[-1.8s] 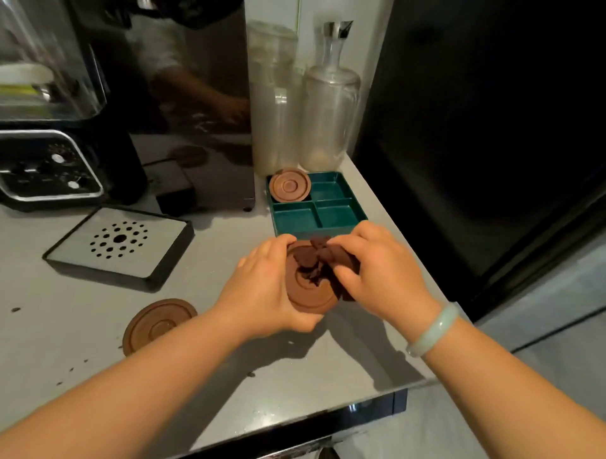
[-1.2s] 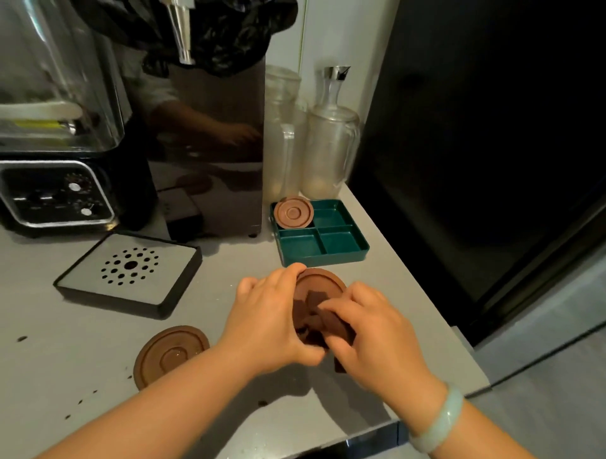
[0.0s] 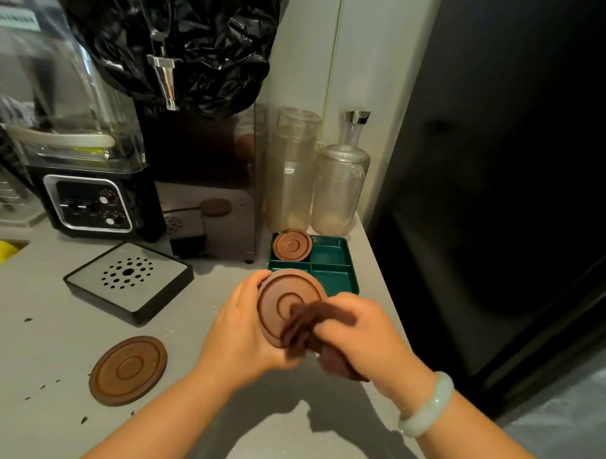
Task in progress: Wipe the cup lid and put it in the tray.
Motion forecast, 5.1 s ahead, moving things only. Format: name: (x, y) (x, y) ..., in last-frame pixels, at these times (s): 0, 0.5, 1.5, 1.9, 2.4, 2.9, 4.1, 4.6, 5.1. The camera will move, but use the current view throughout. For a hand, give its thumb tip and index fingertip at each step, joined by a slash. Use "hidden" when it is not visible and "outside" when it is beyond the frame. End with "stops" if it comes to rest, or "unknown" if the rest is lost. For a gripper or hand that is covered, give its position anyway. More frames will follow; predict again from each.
round brown cup lid: (291, 307) (323, 303) (300, 295) (345, 241) (331, 250) stops
round brown cup lid: (129, 369) (129, 369) (129, 369) (129, 369) (129, 369) (129, 369) (147, 337) (182, 326) (216, 307)
dark brown cloth: (317, 333) (301, 259) (296, 341) (296, 341) (296, 341) (296, 341) (111, 336) (165, 323) (246, 288)
left hand: (310, 362)/(280, 274) (347, 356)/(320, 270) (316, 324)/(278, 257) (298, 301)/(282, 256) (288, 308)/(276, 263) (221, 323)/(221, 285) (132, 376)/(120, 296) (173, 369)/(162, 285) (219, 350)/(194, 267)
right hand: (317, 324)/(305, 319) (353, 274)/(304, 275) (318, 292)/(319, 283) (358, 233)/(359, 227) (344, 244)/(342, 234) (301, 295)/(299, 287) (108, 358)/(105, 327) (167, 348)/(165, 332) (243, 287)/(233, 275)

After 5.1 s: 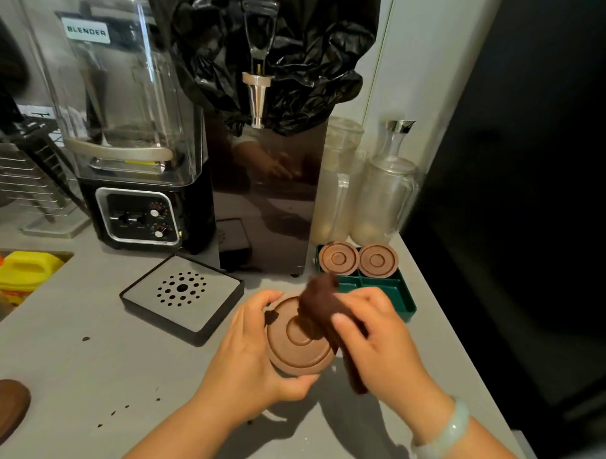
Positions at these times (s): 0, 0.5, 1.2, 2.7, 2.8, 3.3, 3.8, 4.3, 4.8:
round brown cup lid: (300, 334) (320, 346) (331, 319) (359, 285) (359, 282) (343, 291) stops
round brown cup lid: (8, 407) (8, 407) (8, 407) hidden hidden hidden hidden outside outside
dark brown cloth: (331, 314) (319, 311) (365, 270) (365, 380) stops
left hand: (319, 383)/(290, 295) (343, 386)/(317, 300) (356, 372)/(313, 277) (345, 338)/(317, 286) (338, 338)/(321, 297) (341, 336)/(333, 303) (299, 324)/(289, 293) (52, 408)/(12, 383) (9, 434)/outside
right hand: (333, 314)/(322, 301) (328, 315)/(322, 295) (376, 280)/(355, 270) (376, 280)/(379, 275) (372, 274)/(375, 268) (360, 271)/(355, 267) (331, 265)/(326, 250) (136, 366)/(123, 351) (11, 407)/(13, 363)

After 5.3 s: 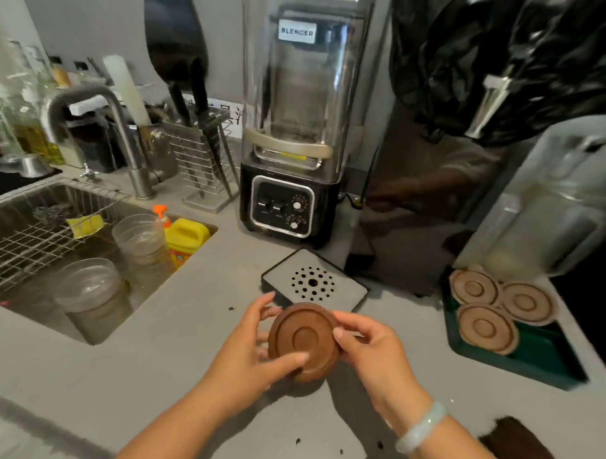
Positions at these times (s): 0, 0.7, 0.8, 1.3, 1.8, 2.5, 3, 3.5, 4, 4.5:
round brown cup lid: (304, 341) (454, 389) (449, 390) (492, 410) (522, 410) (506, 368) (525, 364) (528, 380) (536, 363) (533, 362)
dark brown cloth: (516, 441) (517, 457) outside (504, 432) (532, 419) (510, 417) (512, 363) (562, 390) (546, 389) outside
left hand: (309, 362)/(282, 297) (450, 396)/(448, 394) (447, 397)/(443, 402) (486, 424)/(492, 413) (508, 417)/(534, 420) (489, 377)/(505, 374) (507, 371)/(527, 365) (508, 367)/(518, 370) (517, 355)/(538, 360) (513, 352)/(520, 351)
right hand: (333, 331)/(327, 316) outside/(537, 432) outside/(560, 428) outside/(525, 447) outside/(529, 415) (542, 444)/(522, 393) (541, 387)/(521, 359) (599, 413)/(575, 385) (578, 422)/(551, 385) outside

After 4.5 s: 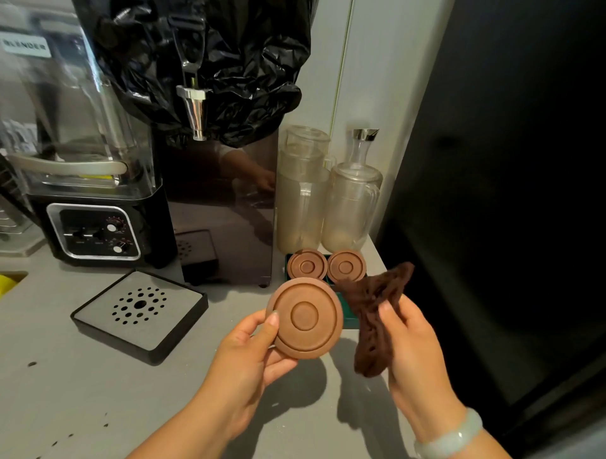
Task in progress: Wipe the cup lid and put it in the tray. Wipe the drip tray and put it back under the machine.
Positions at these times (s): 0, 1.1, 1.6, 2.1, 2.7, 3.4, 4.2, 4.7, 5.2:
round brown cup lid: (304, 317) (324, 349) (366, 290) (352, 300) stops
dark brown cloth: (373, 312) (315, 391) (299, 355) (270, 366) (248, 348) (179, 274) (175, 315) (166, 290) (107, 307)
left hand: (277, 315)/(287, 312) (326, 334)/(313, 324) (297, 317)/(287, 314) (266, 350)/(261, 351) (236, 326)/(247, 320) (110, 340)/(84, 293) (120, 328)/(103, 289) (116, 349)/(106, 282) (120, 343)/(85, 267)
right hand: (375, 300)/(369, 284) (342, 336)/(336, 342) (375, 277)/(382, 273) (362, 285)/(356, 276) (243, 341)/(239, 326) (188, 271)/(193, 261) (193, 299)/(185, 296) (169, 295)/(172, 274) (118, 310)/(99, 299)

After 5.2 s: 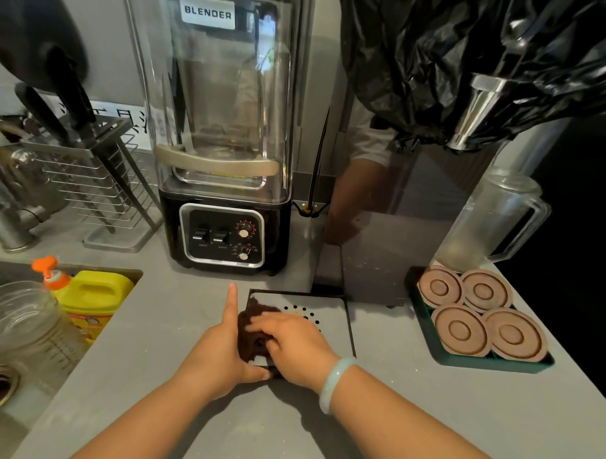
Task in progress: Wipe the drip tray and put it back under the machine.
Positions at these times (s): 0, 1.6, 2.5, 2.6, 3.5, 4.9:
dark brown cloth: (256, 329) (422, 357) (425, 362) (409, 348) (403, 340) (453, 411)
black drip tray with perforated metal top: (295, 328) (279, 323) (227, 323) (221, 322) (201, 338) (299, 348)
left hand: (272, 372)/(227, 280) (249, 303)/(252, 318) unknown
right hand: (269, 334)/(245, 318) (444, 332)/(435, 326) (392, 354)/(405, 334) (382, 341)/(395, 322) (418, 323)/(410, 316) (448, 400)/(440, 376)

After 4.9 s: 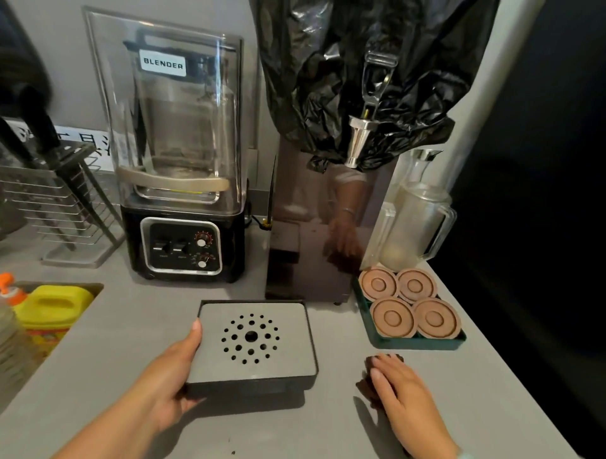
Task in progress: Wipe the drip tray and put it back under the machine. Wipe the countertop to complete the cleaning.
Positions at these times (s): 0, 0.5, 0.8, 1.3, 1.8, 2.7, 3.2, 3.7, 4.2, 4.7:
dark brown cloth: (377, 379) (403, 367) (403, 367) (403, 367) (382, 394) (212, 335) (191, 303) (179, 303) (80, 304) outside
black drip tray with perforated metal top: (251, 340) (312, 339) (310, 333) (307, 323) stops
left hand: (204, 322)/(217, 338) (260, 318)/(271, 323) (268, 327)/(284, 332) (273, 326)/(283, 320) (237, 348)/(229, 335) (78, 361)/(77, 339) (57, 344)/(64, 332) (39, 345)/(52, 330) (6, 357)/(20, 344) outside/(22, 351)
right hand: (373, 370)/(370, 353) (358, 333)/(357, 330) (355, 322)/(346, 330) (354, 312)/(352, 309) (370, 420)/(366, 368) (225, 331)/(230, 322) (186, 309)/(208, 287) (200, 294)/(196, 280) (87, 320)/(97, 290) (5, 451)/outside

